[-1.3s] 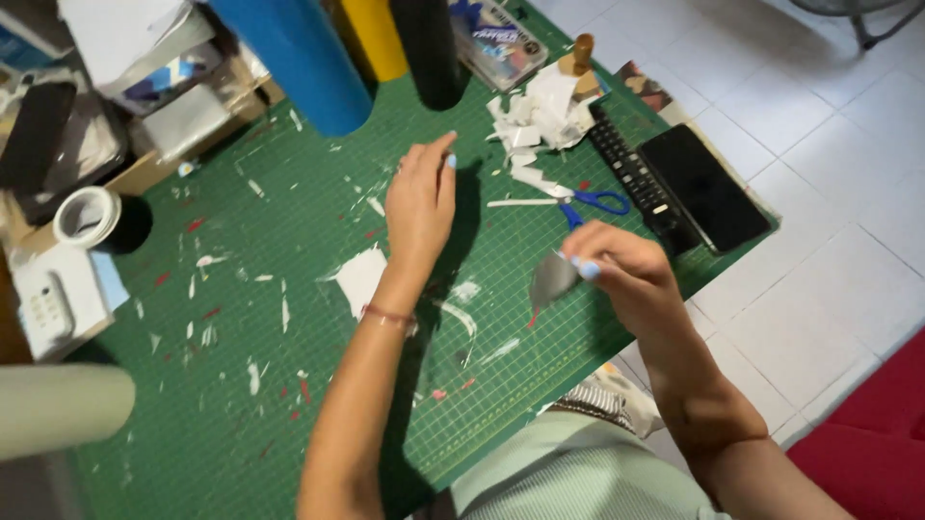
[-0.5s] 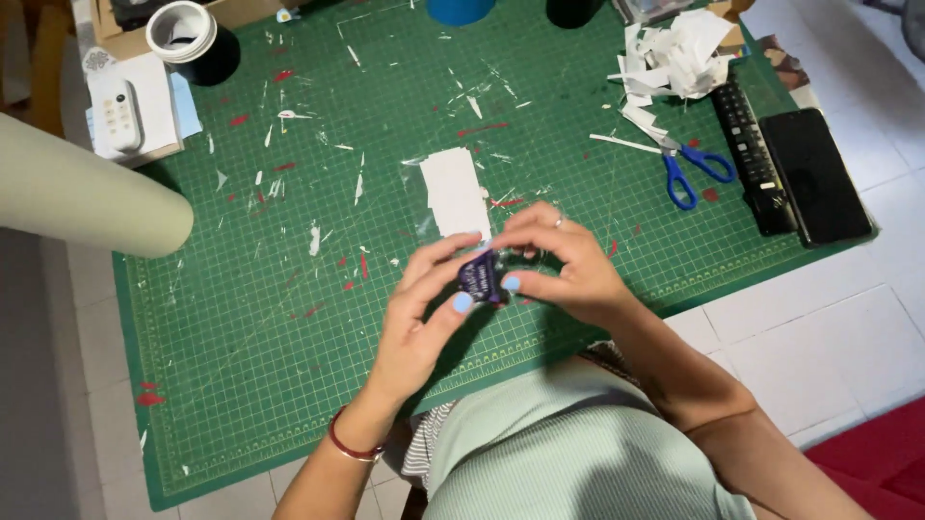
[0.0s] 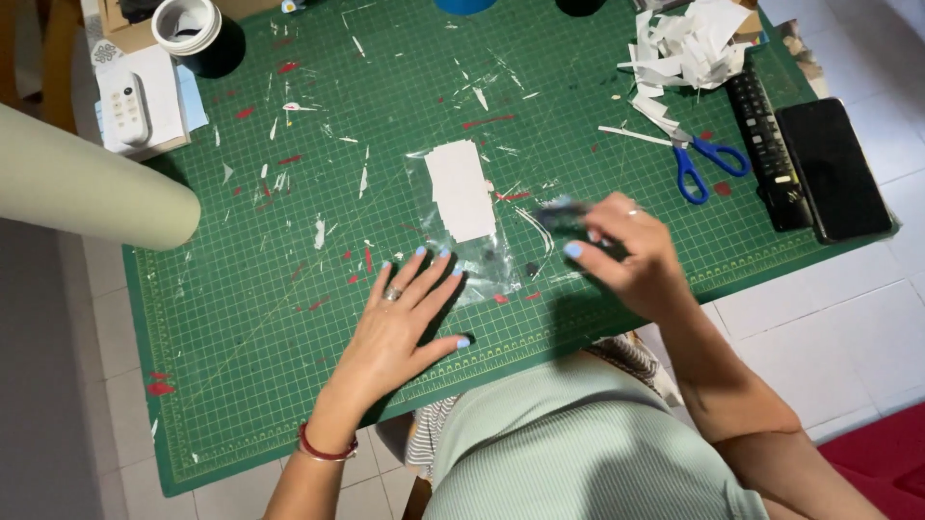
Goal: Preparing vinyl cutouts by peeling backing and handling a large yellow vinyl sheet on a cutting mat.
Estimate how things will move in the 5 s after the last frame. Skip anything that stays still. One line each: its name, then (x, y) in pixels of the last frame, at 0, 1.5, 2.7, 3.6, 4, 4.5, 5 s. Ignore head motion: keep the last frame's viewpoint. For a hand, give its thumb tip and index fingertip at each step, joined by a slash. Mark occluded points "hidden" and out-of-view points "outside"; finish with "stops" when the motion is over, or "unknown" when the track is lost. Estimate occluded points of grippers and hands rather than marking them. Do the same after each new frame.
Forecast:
clear plastic bag of white name decals: (462, 205) (450, 274) (438, 266) (437, 275) stops
small purple logo card: (561, 217) hidden (454, 235) (443, 256) (441, 258) (438, 251) (437, 262)
left hand: (467, 343)/(460, 276) (434, 313)/(420, 267) (424, 317)/(428, 304) (446, 325)/(442, 301) stops
right hand: (568, 249)/(575, 237) (477, 287)/(470, 216) (471, 294)/(462, 228) (443, 248)/(461, 255) (439, 254)/(462, 256) (436, 244)/(454, 248) (436, 257)/(457, 257)

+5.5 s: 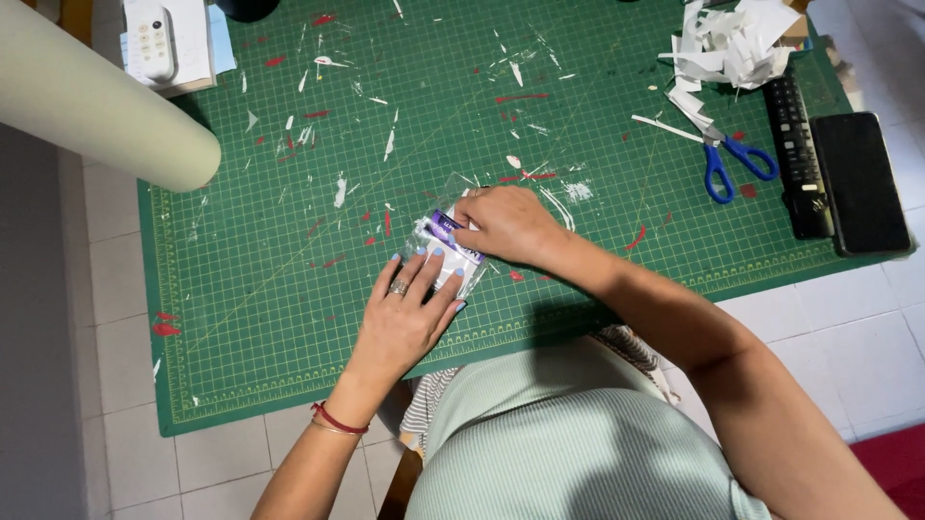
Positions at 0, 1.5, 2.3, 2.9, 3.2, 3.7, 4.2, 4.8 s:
clear plastic bag of white name decals: (452, 251) (465, 240) (460, 252) (482, 181) (506, 143) (504, 155) (507, 148) (489, 174)
small purple logo card: (451, 234) (462, 237) (469, 241) hidden hidden hidden hidden hidden
left hand: (464, 299)/(461, 276) (470, 308)/(465, 271) (451, 299)/(456, 289) (460, 130)/(466, 126) (463, 123)/(467, 99) (462, 124)/(470, 117) (456, 125)/(467, 122) (446, 126)/(463, 121)
right hand: (456, 235)/(472, 232) (475, 249)/(448, 190) (473, 283)/(451, 240) (491, 196)/(482, 185) (512, 143)/(502, 129) (514, 125)/(506, 117) (537, 109)/(543, 104) (533, 132)/(530, 130)

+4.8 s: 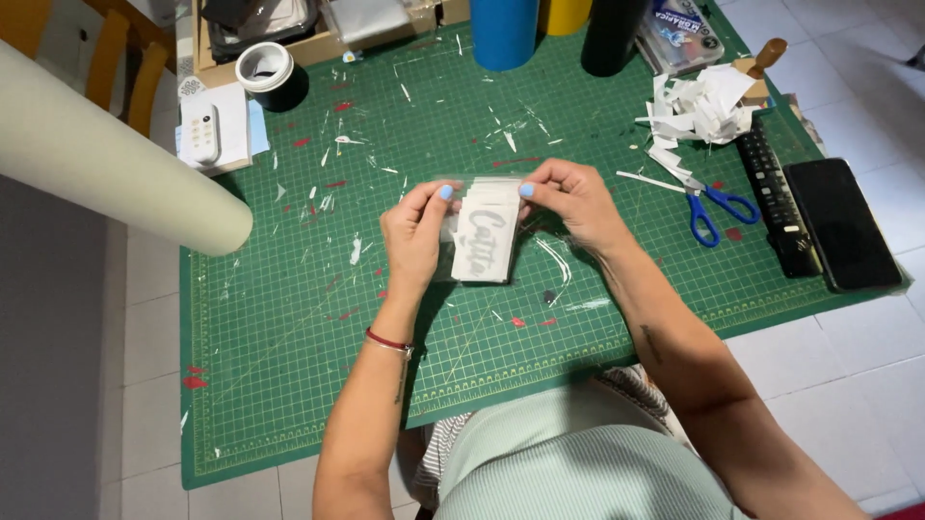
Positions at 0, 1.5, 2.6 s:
clear plastic bag of white name decals: (484, 230) (396, 183) (333, 93)
left hand: (445, 191)/(459, 186) (364, 172)/(370, 169) (379, 190)/(372, 164)
right hand: (521, 192)/(518, 191) (414, 190)/(411, 192) (355, 94)/(370, 98)

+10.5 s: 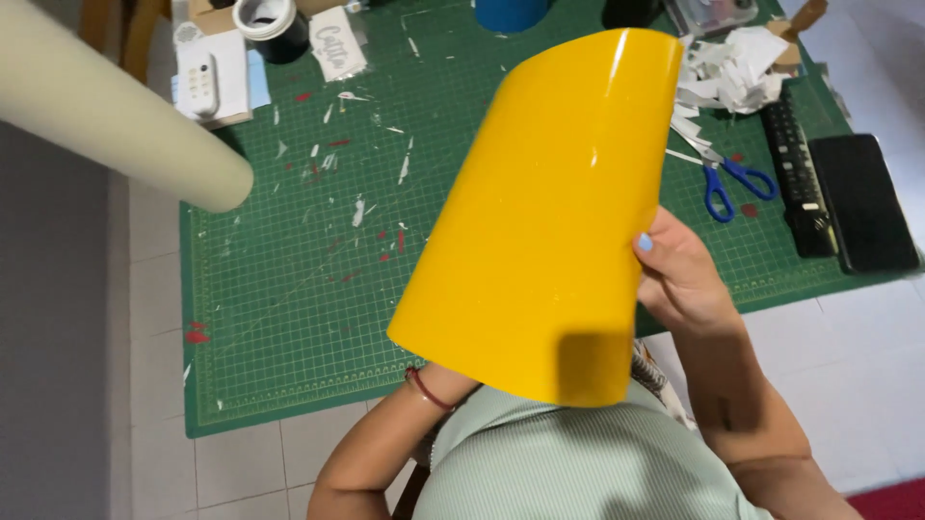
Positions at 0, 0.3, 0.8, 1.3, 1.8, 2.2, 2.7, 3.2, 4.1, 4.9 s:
large yellow vinyl sheet: (542, 224) (475, 239) (429, 254) (443, 265) (430, 270) (425, 273) (427, 271) (425, 262) stops
short wide white backing scrap: (691, 134) (691, 134) (691, 134) (691, 134) (691, 134) (691, 134) (691, 134) (691, 134) (696, 134) (666, 177)
left hand: (380, 333)/(378, 314) (226, 354)/(228, 336) (174, 335)/(181, 320) (349, 290)/(329, 236) (407, 275)/(392, 236) (283, 269)/(254, 244) (313, 287)/(301, 252) (592, 222)/(585, 180) (625, 185)/(618, 159) (670, 178)/(677, 145)
right hand: (633, 232)/(619, 211) (638, 217)/(615, 190) (620, 219)/(617, 179) (614, 222)/(637, 173) (612, 218)/(621, 195) (612, 221)/(622, 194) (609, 223)/(621, 193) (676, 188)/(677, 169) (731, 179)/(733, 155) (714, 193)/(712, 168)

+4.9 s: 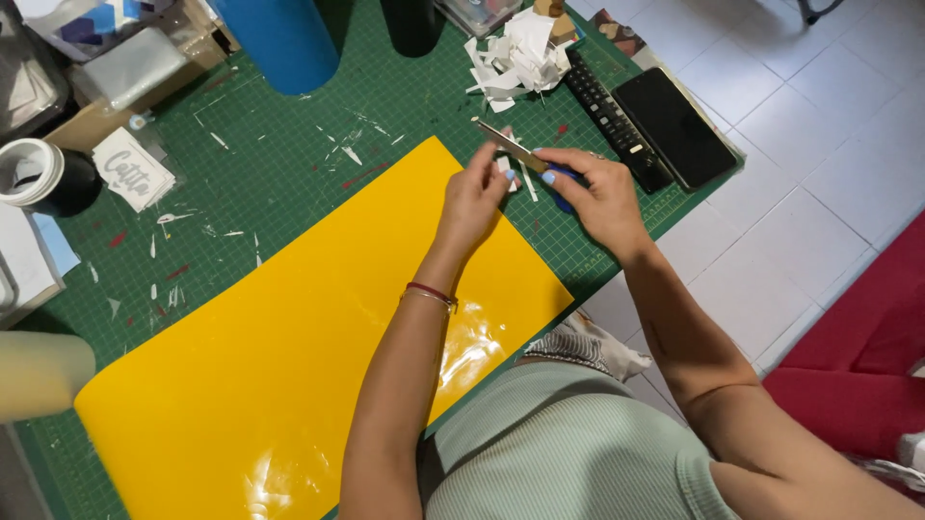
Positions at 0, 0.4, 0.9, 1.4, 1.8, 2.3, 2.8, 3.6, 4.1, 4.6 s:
blue-handled scissors: (538, 163) (605, 150) (597, 152) (636, 187) stops
long thin white paper strip: (528, 182) (528, 182) (528, 182) (528, 182) (528, 182) (528, 182) (528, 182) (545, 202) (527, 203) hidden
short wide white backing scrap: (507, 172) (502, 166) (489, 158) (489, 158) (474, 150) (496, 165) (513, 176) (511, 181) (511, 175) hidden
left hand: (509, 172)/(502, 140) (497, 167)/(503, 138) (484, 163)/(488, 133) (483, 160)/(484, 131) (469, 157)/(462, 124) (494, 165)/(505, 155) (510, 184)/(524, 175) (502, 184)/(505, 184) (500, 176)/(506, 166) (504, 176)/(502, 150)
right hand: (548, 174)/(535, 154) (604, 162)/(595, 140) (564, 194)/(571, 181) (518, 165)/(523, 142) (522, 144)/(529, 141) (534, 120)/(547, 131) (524, 151)/(536, 155) (519, 168)/(521, 168) (511, 174)/(518, 175) outside/(579, 11)

